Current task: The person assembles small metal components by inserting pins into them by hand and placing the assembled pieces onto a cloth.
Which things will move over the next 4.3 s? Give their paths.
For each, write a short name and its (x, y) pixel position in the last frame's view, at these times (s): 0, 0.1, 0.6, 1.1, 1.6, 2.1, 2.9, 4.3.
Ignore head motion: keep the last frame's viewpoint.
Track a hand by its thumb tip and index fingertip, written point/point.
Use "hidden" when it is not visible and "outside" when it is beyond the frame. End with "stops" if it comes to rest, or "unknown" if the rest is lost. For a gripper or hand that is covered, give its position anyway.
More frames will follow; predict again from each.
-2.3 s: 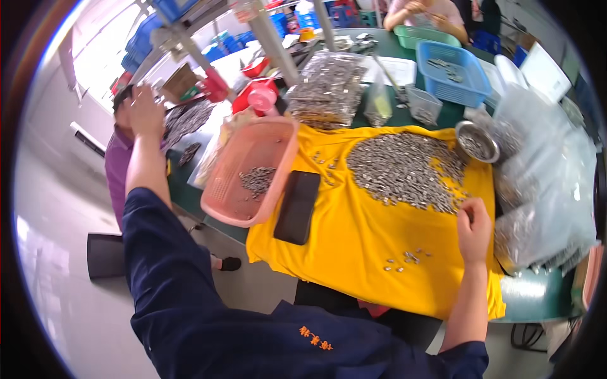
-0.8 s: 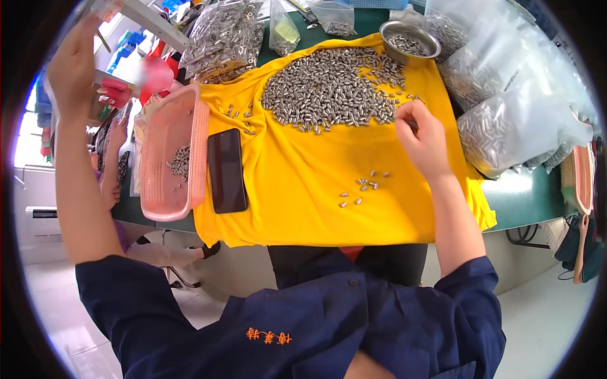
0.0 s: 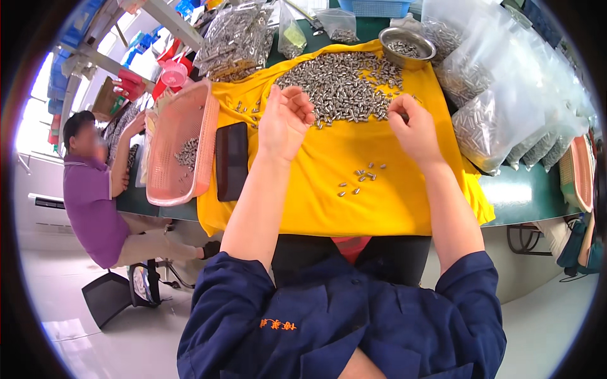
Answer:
small bullet-shaped metal component: hidden hidden hidden hidden hidden (373, 124) (368, 122) (361, 119)
left hand: (277, 85)/(296, 94) (281, 88)/(299, 91) (318, 127)/(314, 126) (337, 120)/(332, 118) (367, 119)/(367, 112) (368, 130)/(371, 123) (362, 125)/(367, 117) (357, 124)/(360, 113)
right hand: (390, 115)/(390, 112) (391, 115)/(391, 112) (385, 117)/(385, 115) (397, 112)/(398, 111) (408, 98)/(412, 95) (380, 124)/(381, 119) (378, 121)/(378, 116) (378, 119)/(380, 117)

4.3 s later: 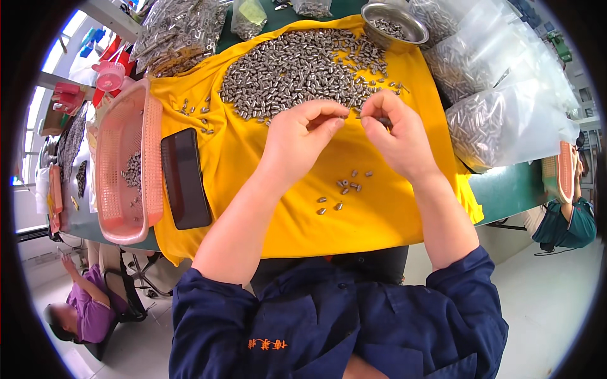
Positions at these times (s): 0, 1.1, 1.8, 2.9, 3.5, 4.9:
thin metal pin: (358, 117) (354, 121) (382, 89) (357, 118) hidden hidden
left hand: (338, 125)/(342, 110) (342, 125)/(344, 118) (339, 110)/(342, 94) (341, 123)/(340, 109) (345, 129)/(345, 117) (356, 125)/(352, 117)
right hand: (366, 120)/(368, 116) (359, 125)/(363, 121) (387, 93)/(386, 91) (366, 120)/(365, 115) (367, 124)/(366, 122) (375, 117)/(374, 115)

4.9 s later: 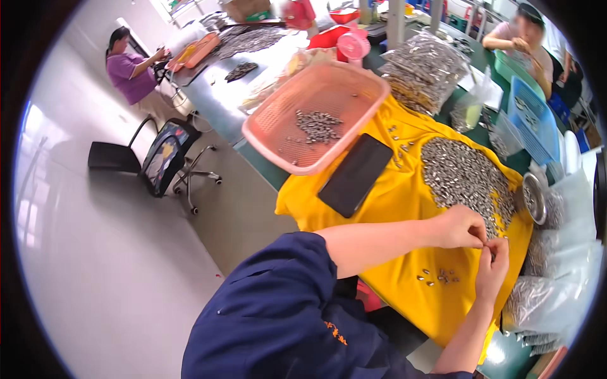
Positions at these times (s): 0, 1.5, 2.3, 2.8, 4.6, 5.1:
left hand: (478, 245)/(478, 239) (473, 242)/(474, 238) (469, 238)/(473, 235) (475, 235)/(479, 230) (496, 260)/(499, 254) (480, 255)/(483, 250)

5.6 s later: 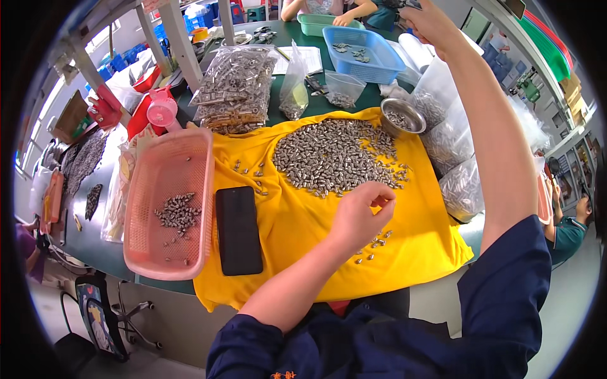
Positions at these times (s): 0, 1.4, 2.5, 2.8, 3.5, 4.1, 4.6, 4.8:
left hand: (389, 205)/(388, 198) (380, 185)/(376, 179) (380, 195)/(380, 189) (380, 195)/(379, 189) (373, 195)/(373, 189) (365, 199)/(364, 193) (358, 202)/(358, 195) (357, 200)/(357, 193)
right hand: (403, 11)/(405, 7) (392, 183)/(391, 183) (388, 187)/(391, 188) (389, 187)/(391, 187) (385, 193)/(388, 190) (381, 197)/(381, 194) stops

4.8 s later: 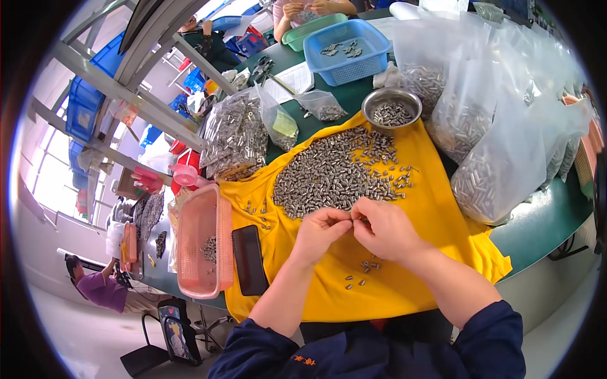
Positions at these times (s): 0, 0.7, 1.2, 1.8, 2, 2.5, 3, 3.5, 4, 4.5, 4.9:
thin metal pin: hidden hidden hidden hidden hidden hidden (359, 222) (355, 222) (363, 210) (358, 216) (356, 218)
left hand: (347, 223)/(348, 216) (334, 225)/(336, 215) (341, 234)/(341, 225) (337, 241)/(334, 235) (341, 234)/(342, 228) (343, 220)/(343, 214) (351, 226)/(351, 219) (352, 227)/(353, 219) (343, 220)/(344, 213) (341, 215)/(348, 208) (346, 220)/(352, 212)
right hand: (358, 222)/(361, 219) (350, 222)/(352, 218) (355, 231)/(357, 227) (345, 240)/(348, 233) (353, 235)/(356, 229) (366, 213)/(366, 209) (364, 223)/(363, 218) (361, 225)/(362, 220) (368, 212)/(368, 209) (364, 217)/(363, 213) (363, 220)/(361, 215)

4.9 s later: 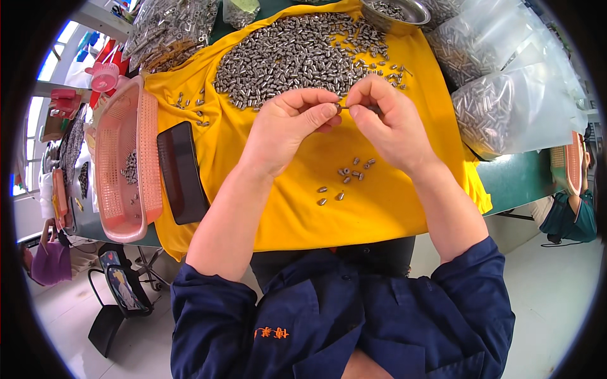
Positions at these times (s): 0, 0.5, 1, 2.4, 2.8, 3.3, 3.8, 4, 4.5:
thin metal pin: (345, 107) (346, 110) (384, 74) hidden (344, 107) (348, 106) stops
small bullet-shaped metal component: (338, 108) (342, 110) (357, 160) hidden hidden hidden hidden hidden hidden
left hand: (328, 109)/(336, 99) (335, 113)/(337, 103) (340, 154)/(345, 142) (341, 109)/(335, 107) (330, 111)/(329, 100) (333, 110)/(337, 99) (335, 112)/(339, 103) (335, 119)/(340, 107) (331, 112)/(339, 98)
right hand: (354, 110)/(353, 104) (353, 114)/(356, 108) (391, 77)/(389, 76) (372, 81)/(371, 79) (355, 110)/(352, 107) (360, 110)/(358, 104) (353, 112)/(355, 107) (352, 116)/(354, 111) (362, 108)/(360, 102)

